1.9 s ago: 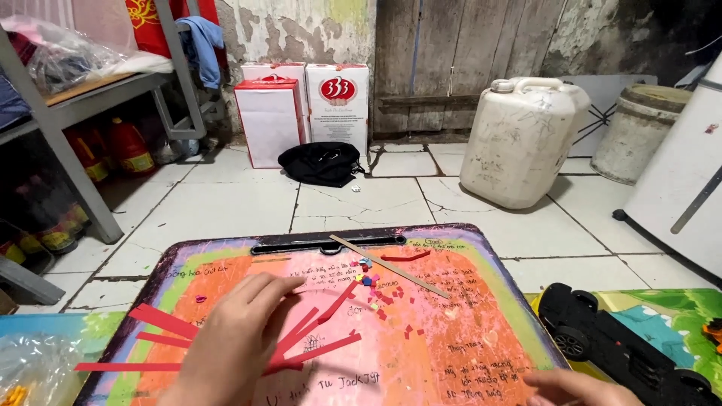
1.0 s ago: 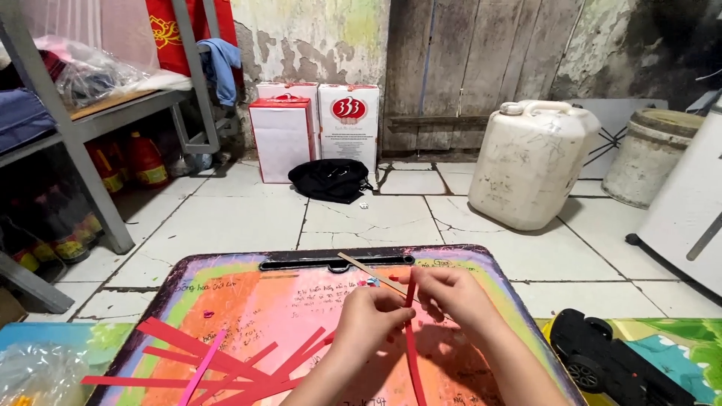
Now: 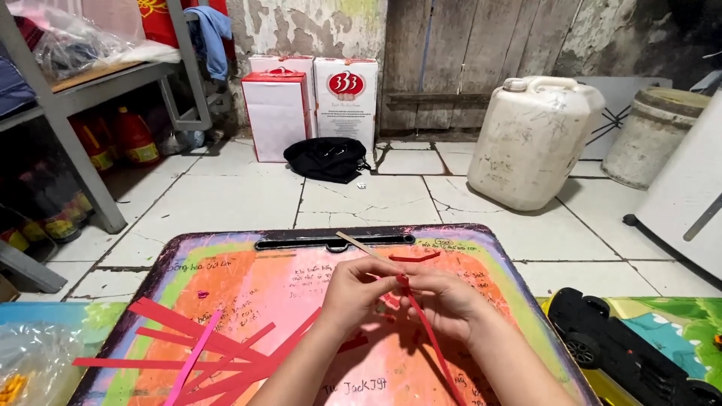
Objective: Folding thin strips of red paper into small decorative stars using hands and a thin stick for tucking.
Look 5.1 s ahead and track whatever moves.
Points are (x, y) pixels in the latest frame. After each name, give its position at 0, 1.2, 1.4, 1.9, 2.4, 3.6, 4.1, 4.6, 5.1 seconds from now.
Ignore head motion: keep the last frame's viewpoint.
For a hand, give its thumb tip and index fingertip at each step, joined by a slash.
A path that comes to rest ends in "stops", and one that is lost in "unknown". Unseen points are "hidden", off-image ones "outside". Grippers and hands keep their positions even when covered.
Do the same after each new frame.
red paper strip: (429, 333) (388, 273) (388, 272) (390, 273) (395, 274) (394, 331) (377, 329) (375, 324) (398, 328)
left hand: (399, 279)/(401, 277) (384, 274)/(389, 270) (383, 273)/(388, 270) (380, 275)/(387, 264) (392, 277)/(397, 269) (393, 285)/(401, 282) (397, 284)/(403, 279) (397, 284)/(402, 264) (396, 281)/(400, 276)
right hand: (410, 284)/(394, 273) (389, 288)/(386, 278) (389, 285)/(389, 277) (394, 285)/(394, 285) (402, 282)/(406, 278) (404, 282)/(401, 288) (405, 285)/(401, 287) (418, 267)/(413, 272) (410, 278)/(405, 281)

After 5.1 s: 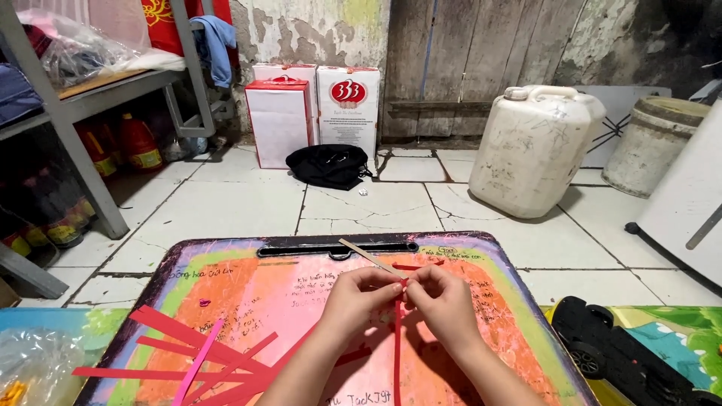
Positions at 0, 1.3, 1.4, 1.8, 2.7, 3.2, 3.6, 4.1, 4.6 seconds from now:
left hand: (397, 290)/(400, 285) (393, 287)/(395, 286) (394, 286)/(395, 286) (391, 285)/(393, 284) (390, 281)/(393, 283) (393, 283)/(395, 281) (388, 277)/(388, 270) (394, 287)/(396, 280) (395, 289)/(396, 273)
right hand: (410, 287)/(405, 290) (406, 283)/(403, 286) (408, 282)/(404, 285) (409, 282)/(405, 282) (408, 282)/(401, 285) (405, 287)/(399, 281) (399, 295)/(397, 268) (407, 282)/(401, 282) (406, 290)/(403, 268)

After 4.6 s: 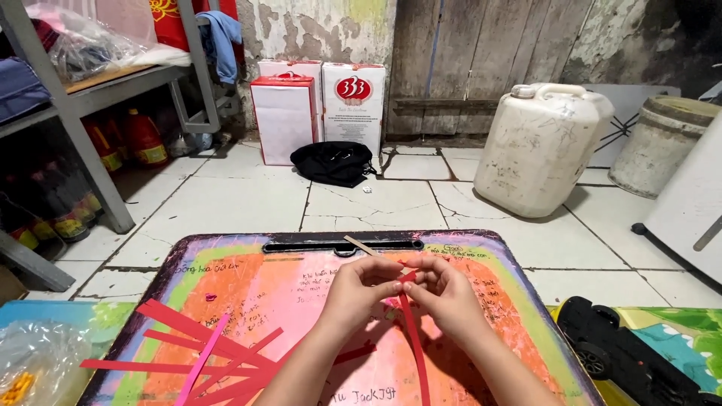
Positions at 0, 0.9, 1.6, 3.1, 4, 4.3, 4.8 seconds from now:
red paper strip: (414, 336) (415, 333) (399, 344) (413, 344) (411, 330) (410, 336) (403, 339)
left hand: (398, 286)/(399, 270) (391, 284)/(394, 258) (390, 301)/(406, 276) (406, 299)/(410, 288) (399, 283)/(402, 274) (398, 280)/(400, 276) (392, 282)/(391, 273)
right hand: (409, 287)/(407, 265) (405, 296)/(404, 260) (420, 294)/(415, 296) (419, 296)/(419, 302) (410, 290)/(410, 280) (411, 290)/(409, 287) (410, 296)/(403, 290)

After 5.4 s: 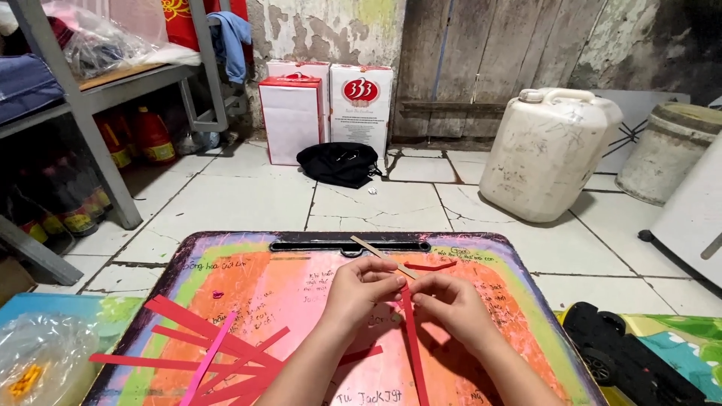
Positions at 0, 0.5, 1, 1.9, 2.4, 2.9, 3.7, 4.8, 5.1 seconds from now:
red paper strip: (413, 341) (411, 347) (435, 350) (436, 346) (438, 326) (426, 350) (423, 342) (432, 347) (433, 336)
left hand: (398, 282)/(395, 271) (405, 283)/(405, 267) (402, 293)/(403, 268) (393, 288)/(394, 266) (403, 295)/(401, 264) (398, 290)/(400, 285) (396, 285)/(394, 275) (398, 297)/(398, 273) (400, 295)/(401, 278)

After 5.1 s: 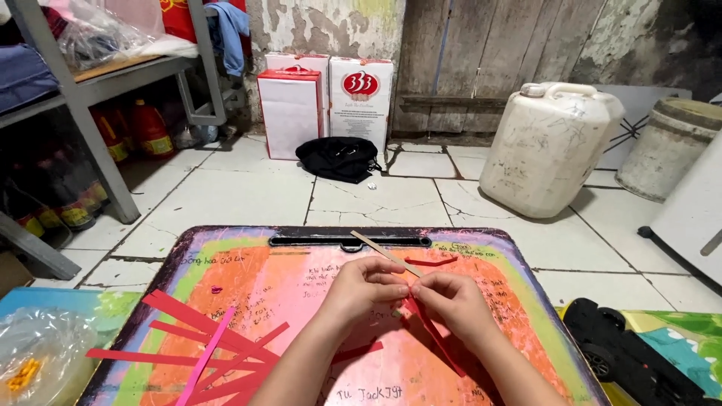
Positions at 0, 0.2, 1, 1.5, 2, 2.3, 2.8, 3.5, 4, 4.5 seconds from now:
red paper strip: (433, 330) (432, 330) (446, 286) (420, 332) (418, 325) (420, 324) (410, 302) (416, 326) (418, 319) (415, 262)

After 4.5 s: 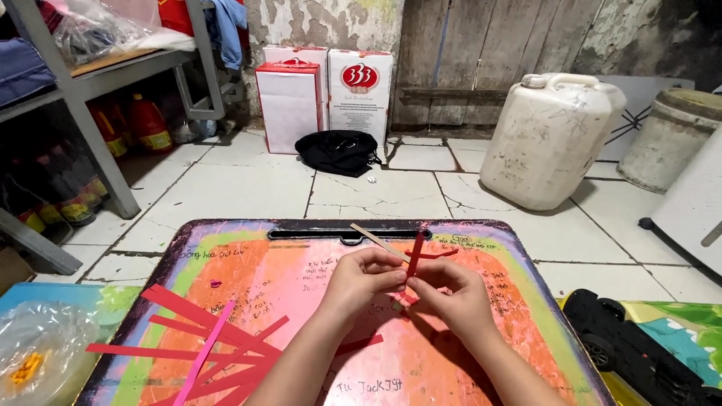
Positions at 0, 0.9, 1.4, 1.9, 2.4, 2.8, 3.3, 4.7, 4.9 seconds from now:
red paper strip: (415, 255) (410, 310) (415, 303) (421, 304) (419, 302) (420, 294) (415, 274) (412, 276) (411, 289)
right hand: (412, 286)/(412, 277) (407, 291)/(403, 295) (414, 288)/(409, 280) (419, 285)/(415, 282) (422, 283)/(416, 274) (421, 290)/(411, 276) (415, 289)/(415, 281) stops

